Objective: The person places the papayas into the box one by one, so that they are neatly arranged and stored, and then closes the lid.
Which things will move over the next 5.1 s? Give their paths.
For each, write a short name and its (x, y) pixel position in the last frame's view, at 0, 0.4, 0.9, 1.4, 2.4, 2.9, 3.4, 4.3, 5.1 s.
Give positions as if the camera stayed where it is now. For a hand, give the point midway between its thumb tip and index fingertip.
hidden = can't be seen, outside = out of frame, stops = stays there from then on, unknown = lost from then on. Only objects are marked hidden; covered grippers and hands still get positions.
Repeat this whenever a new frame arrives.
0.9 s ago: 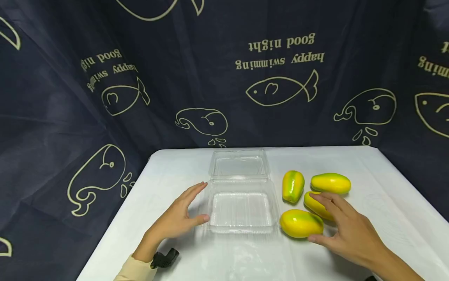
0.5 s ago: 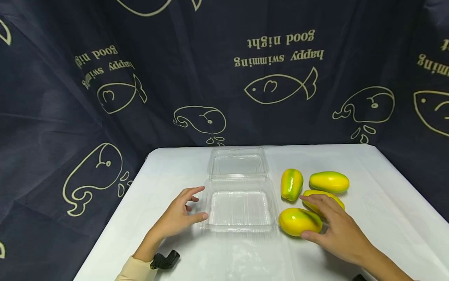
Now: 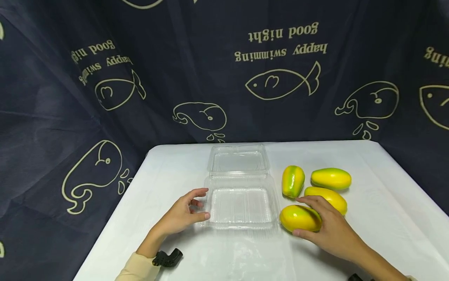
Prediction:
yellow-green papaya: (300, 219) (300, 219) (300, 218) (303, 214) (284, 198) (257, 198) (235, 203) (226, 208) (225, 211)
right hand: (296, 217) (295, 219) (298, 219) (301, 216) (283, 199) (254, 198) (232, 204) (223, 209) (220, 210)

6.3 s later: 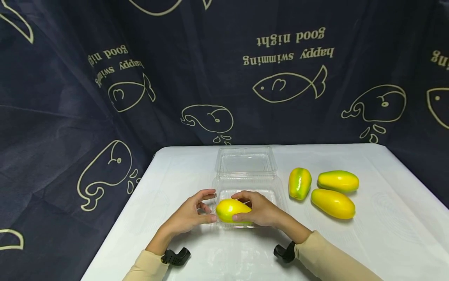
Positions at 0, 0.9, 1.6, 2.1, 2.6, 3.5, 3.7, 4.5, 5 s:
right hand: (231, 209) (249, 190) (294, 173) (318, 180) (339, 192) (336, 202) stops

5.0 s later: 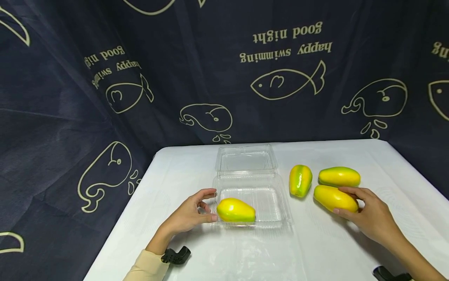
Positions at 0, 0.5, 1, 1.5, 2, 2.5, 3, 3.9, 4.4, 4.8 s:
yellow-green papaya: (336, 200) (339, 193) (319, 182) (301, 175) (290, 175) (270, 175) (258, 178) (242, 183) (238, 187) (237, 188)
right hand: (339, 200) (343, 194) (322, 183) (305, 177) (292, 176) (274, 176) (261, 179) (243, 184) (240, 188) (239, 188)

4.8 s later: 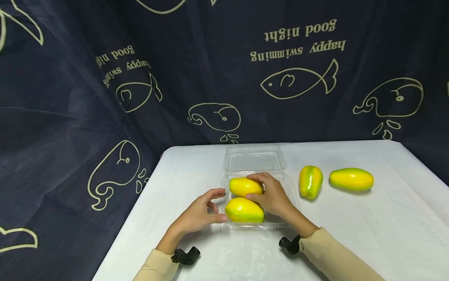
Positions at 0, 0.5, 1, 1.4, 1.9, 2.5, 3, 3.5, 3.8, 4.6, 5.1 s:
right hand: (248, 188) (247, 189) (247, 189) (249, 186) (256, 181) (269, 169) (292, 159) (319, 154) (334, 156) (353, 163) (354, 168)

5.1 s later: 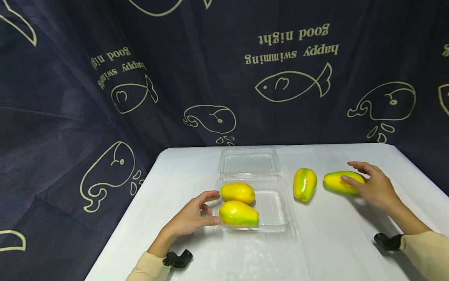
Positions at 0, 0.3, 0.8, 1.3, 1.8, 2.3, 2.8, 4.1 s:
yellow-green papaya: (344, 183) (344, 183) (341, 182) (341, 185) (344, 184) (341, 181) (336, 177) (303, 170)
right hand: (347, 170) (344, 172) (342, 174) (340, 178) (343, 177) (343, 175) (340, 171) (310, 163)

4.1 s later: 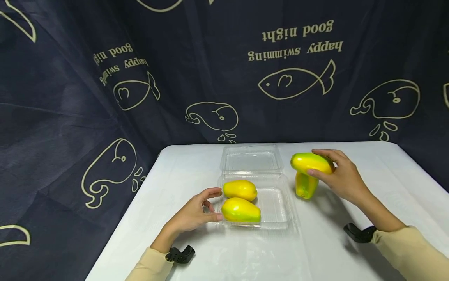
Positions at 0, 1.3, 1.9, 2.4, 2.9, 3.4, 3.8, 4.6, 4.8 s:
yellow-green papaya: (312, 165) (275, 179) (264, 181) (265, 183) stops
right hand: (313, 161) (274, 177) (263, 179) (264, 184) stops

